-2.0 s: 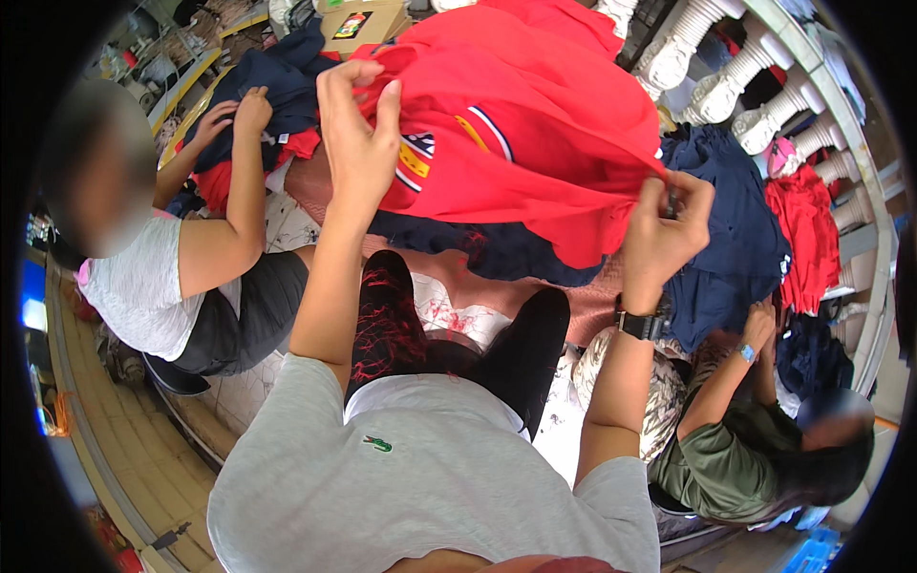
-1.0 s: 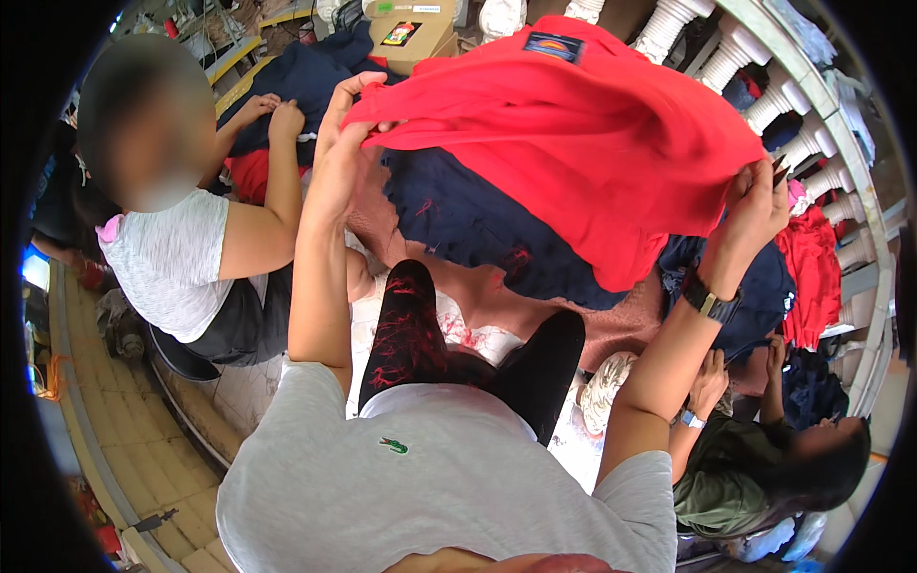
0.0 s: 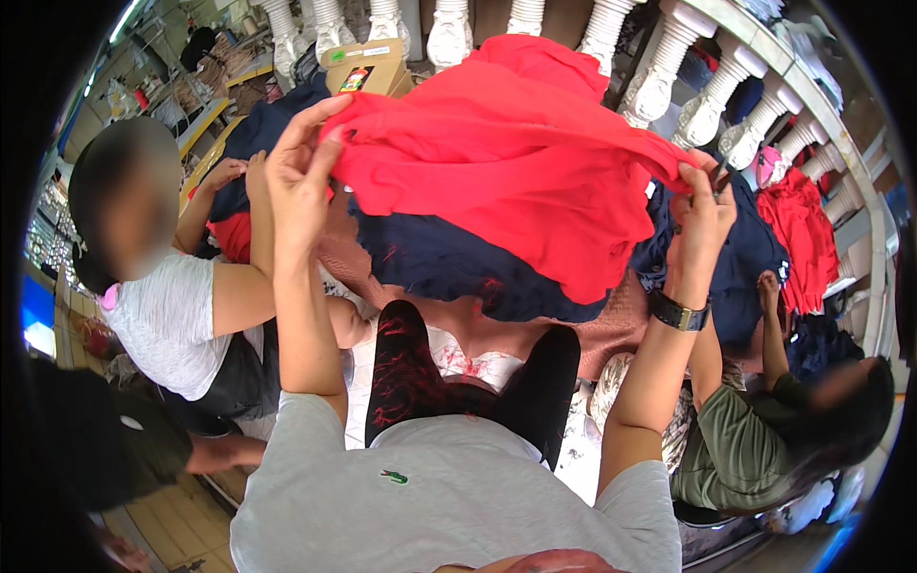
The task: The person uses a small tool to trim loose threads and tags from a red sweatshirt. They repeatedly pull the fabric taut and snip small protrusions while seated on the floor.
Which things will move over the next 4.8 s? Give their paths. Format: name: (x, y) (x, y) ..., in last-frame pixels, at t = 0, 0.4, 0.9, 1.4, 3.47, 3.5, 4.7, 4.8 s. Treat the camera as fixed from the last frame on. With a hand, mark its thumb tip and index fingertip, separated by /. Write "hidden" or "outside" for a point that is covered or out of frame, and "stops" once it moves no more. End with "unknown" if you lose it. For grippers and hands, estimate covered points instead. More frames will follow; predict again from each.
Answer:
black thread snips: (718, 179) (683, 169) (614, 240) hidden hidden hidden (530, 216) (526, 213)
left hand: (338, 130)/(334, 93) (414, 125)/(397, 85) (400, 141)/(383, 108) (395, 162)/(400, 133) (375, 121)/(378, 111) (390, 142)/(393, 134) (428, 219)/(425, 199) (426, 229)/(421, 205)
right hand: (683, 164)/(689, 152) (656, 152)/(667, 150) (581, 221)/(585, 226) (541, 427)/(516, 424) (690, 96)/(693, 103) (684, 109)/(688, 116) (492, 212)/(505, 206) (479, 210)/(497, 204)

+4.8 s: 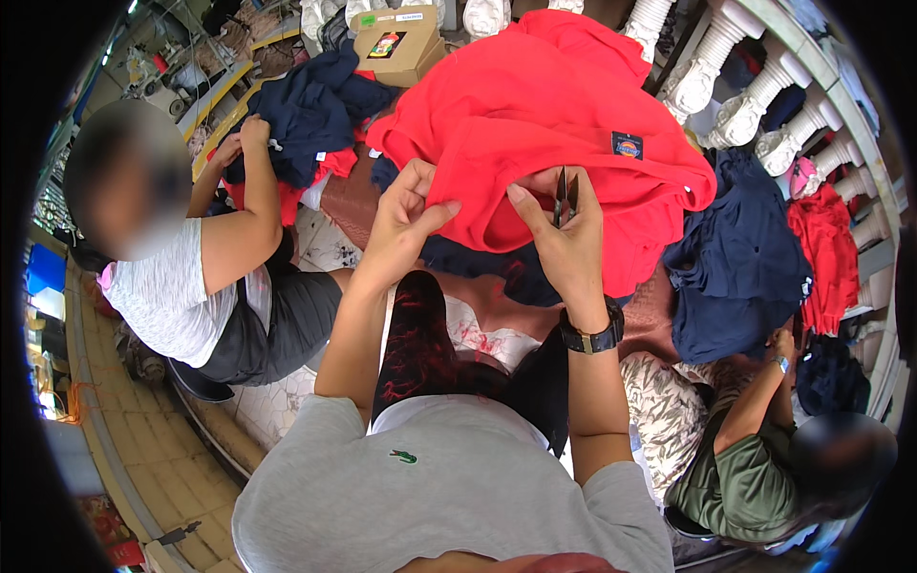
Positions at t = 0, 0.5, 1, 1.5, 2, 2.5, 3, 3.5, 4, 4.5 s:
red shirt: (542, 148) (545, 151) (552, 152) (556, 155) (531, 185) (540, 193) (683, 162) (534, 217) (555, 170) (553, 177)
black thread snips: (565, 198) (599, 228) (608, 240) (723, 278) (531, 402) (641, 306) (665, 298) (688, 291) (710, 283) (635, 322)
left hand: (455, 205)/(451, 180) (472, 193)/(455, 146) (522, 194)/(529, 179) (442, 195)/(434, 162) (413, 130)/(421, 102) (452, 255)/(458, 245) unknown
right hand: (515, 190)/(534, 185) (547, 209)/(570, 193) (553, 228)/(574, 209) (692, 255)/(709, 262) (508, 385)/(500, 347) (612, 290)/(624, 281) unknown

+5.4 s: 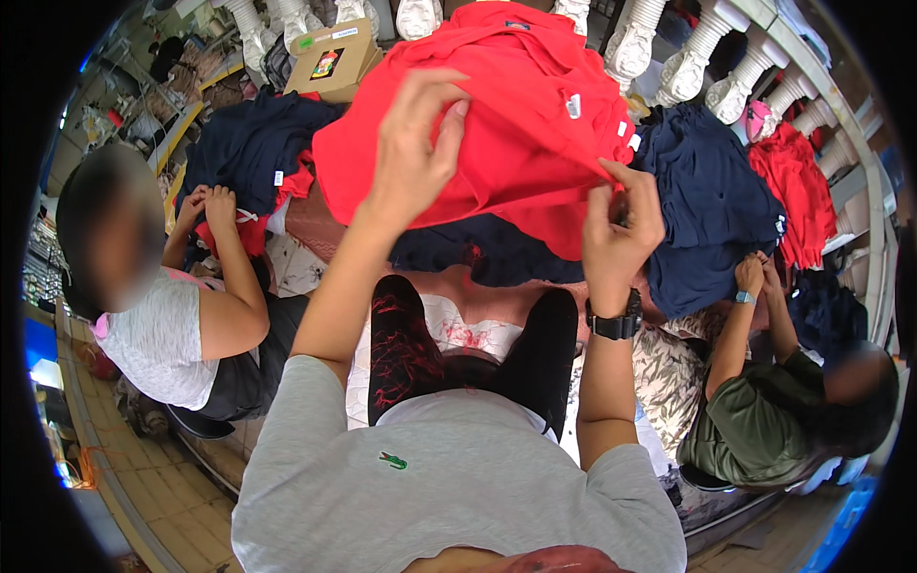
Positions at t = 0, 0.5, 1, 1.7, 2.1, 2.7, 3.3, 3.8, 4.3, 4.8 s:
red shirt: (487, 143) (470, 152) (471, 155) (470, 156) (470, 155) (472, 163) (472, 163) (474, 157) stops
black thread snips: (619, 209) (582, 248) (567, 261) (607, 256) (586, 254) (605, 284) (602, 285) (571, 253) (540, 226) hidden
left hand: (451, 109)/(468, 99) (448, 185)/(443, 169) (493, 216)/(495, 212) (416, 206)/(397, 202) (442, 201)/(438, 205) (407, 310)/(395, 300) (513, 306)/(513, 300) (478, 217)/(469, 207) (478, 198)/(469, 191) (492, 202)/(468, 194)
right hand: (604, 189)/(603, 165) (546, 225)/(560, 210) (531, 248)/(556, 230) (579, 239)/(587, 223) (557, 237)/(557, 232) (576, 276)/(582, 265) (574, 271)/(576, 267) (534, 243)/(538, 235) (510, 216)/(514, 212) (521, 203)/(508, 218)

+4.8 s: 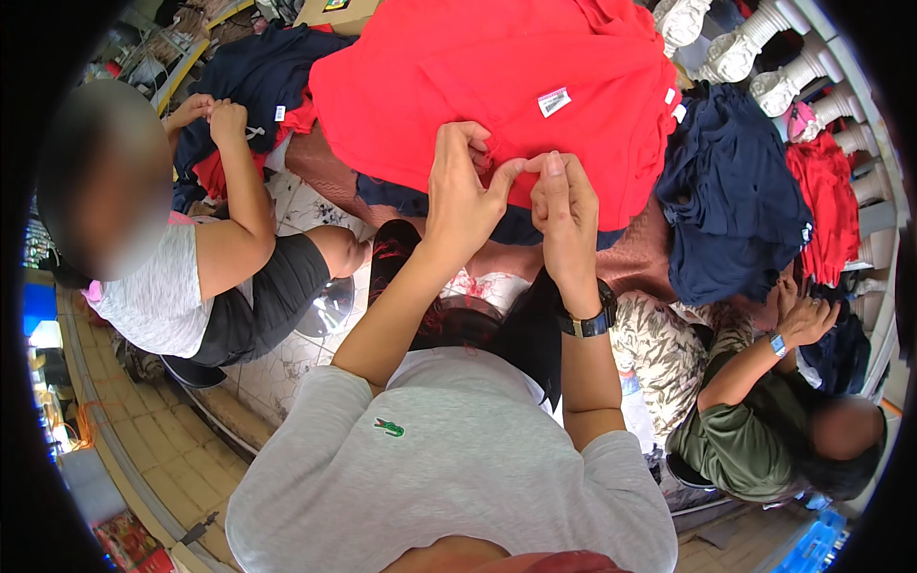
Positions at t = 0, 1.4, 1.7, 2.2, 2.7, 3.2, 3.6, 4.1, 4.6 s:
black thread snips: hidden (530, 182) (519, 181) (504, 166) (526, 186) (498, 167) (505, 167) (505, 168) (533, 188)
left hand: (512, 152)/(486, 141) (504, 151)/(499, 138) (488, 144)/(484, 143) (484, 147)/(484, 150) (494, 147)/(489, 135) (482, 145)/(475, 144) (485, 145)/(482, 147) stops
right hand: (546, 159)/(529, 174) (544, 152)/(508, 190) (534, 153)/(501, 196) (514, 138)/(493, 186) (540, 159)/(505, 191) (512, 142)/(484, 182) (508, 135)/(492, 179) (504, 135)/(495, 183) (545, 155)/(514, 193)

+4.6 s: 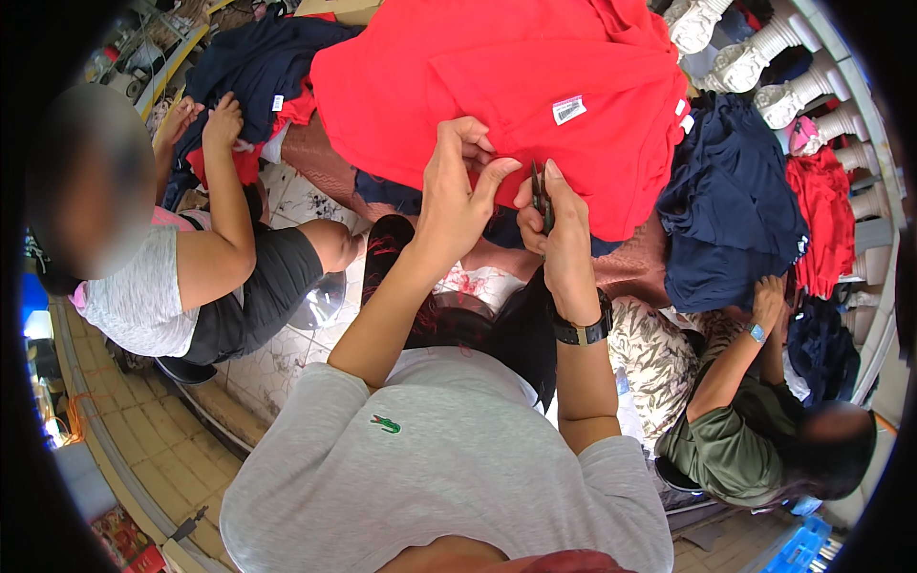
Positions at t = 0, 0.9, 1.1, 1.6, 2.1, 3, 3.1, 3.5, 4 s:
black thread snips: (542, 196) (555, 200) (536, 190) (507, 173) (568, 216) (588, 153) (571, 169) (598, 150) (578, 149)
left hand: (500, 151)/(486, 130) (488, 132)/(481, 132) (490, 136)/(486, 136) (492, 141)/(492, 146) (475, 187)/(474, 182) (502, 150)/(490, 148) (503, 150)/(486, 143) (504, 145)/(475, 139) (514, 152)/(504, 139)
right hand: (556, 164)/(521, 200) (570, 165)/(527, 189) (555, 156)/(508, 186) (525, 138)/(492, 184) (581, 179)/(548, 222) (549, 139)/(551, 146) (527, 146)/(536, 151) (562, 128)/(557, 141) (545, 136)/(546, 153)

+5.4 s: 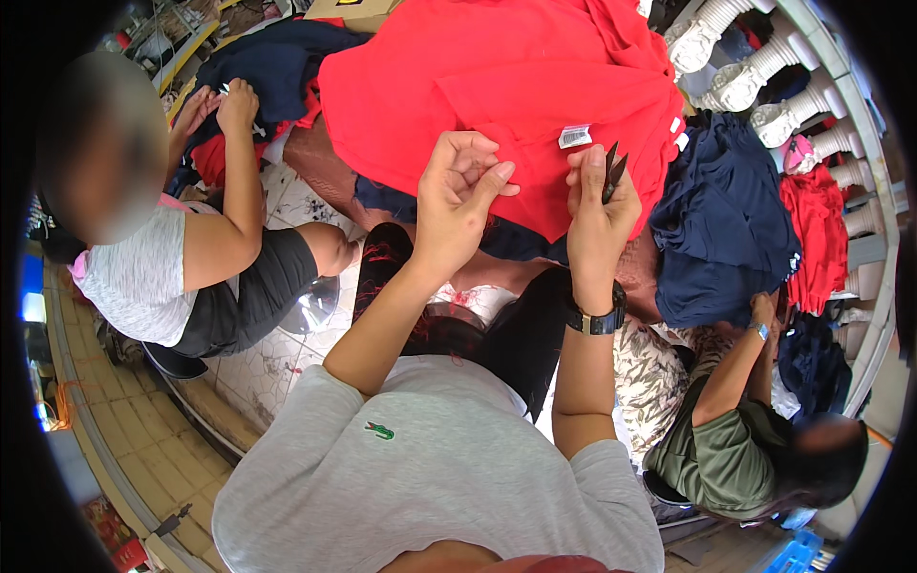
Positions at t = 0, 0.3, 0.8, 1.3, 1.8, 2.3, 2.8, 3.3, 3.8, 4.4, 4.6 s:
red shirt: (502, 107) (504, 106) (515, 99) (512, 94) (509, 96) (506, 108) (509, 107) (507, 110) (505, 112) (517, 120) (513, 120)
black thread snips: (610, 175) (549, 209) (641, 173) (613, 188) (596, 161) (653, 186) (570, 211) (574, 206) (628, 201) (616, 259) (616, 255)
left hand: (506, 164)/(496, 147) (498, 157)/(494, 147) (556, 111)/(561, 114) (581, 118)/(582, 124) (581, 124)/(585, 129) (564, 109)/(563, 125) (563, 123)/(562, 141) (566, 132)/(566, 139) (487, 303)/(492, 296) (413, 115)/(424, 97) (407, 107)/(414, 93)
right hand: (577, 155)/(572, 167) (529, 193)/(543, 163) (619, 146)/(604, 170) (608, 171)/(623, 170) (598, 157)/(607, 162) (650, 184)/(624, 188) (598, 175)/(548, 196) (594, 166)/(559, 196) (586, 185)/(614, 164) (601, 245)/(611, 238) (592, 243)/(612, 234)

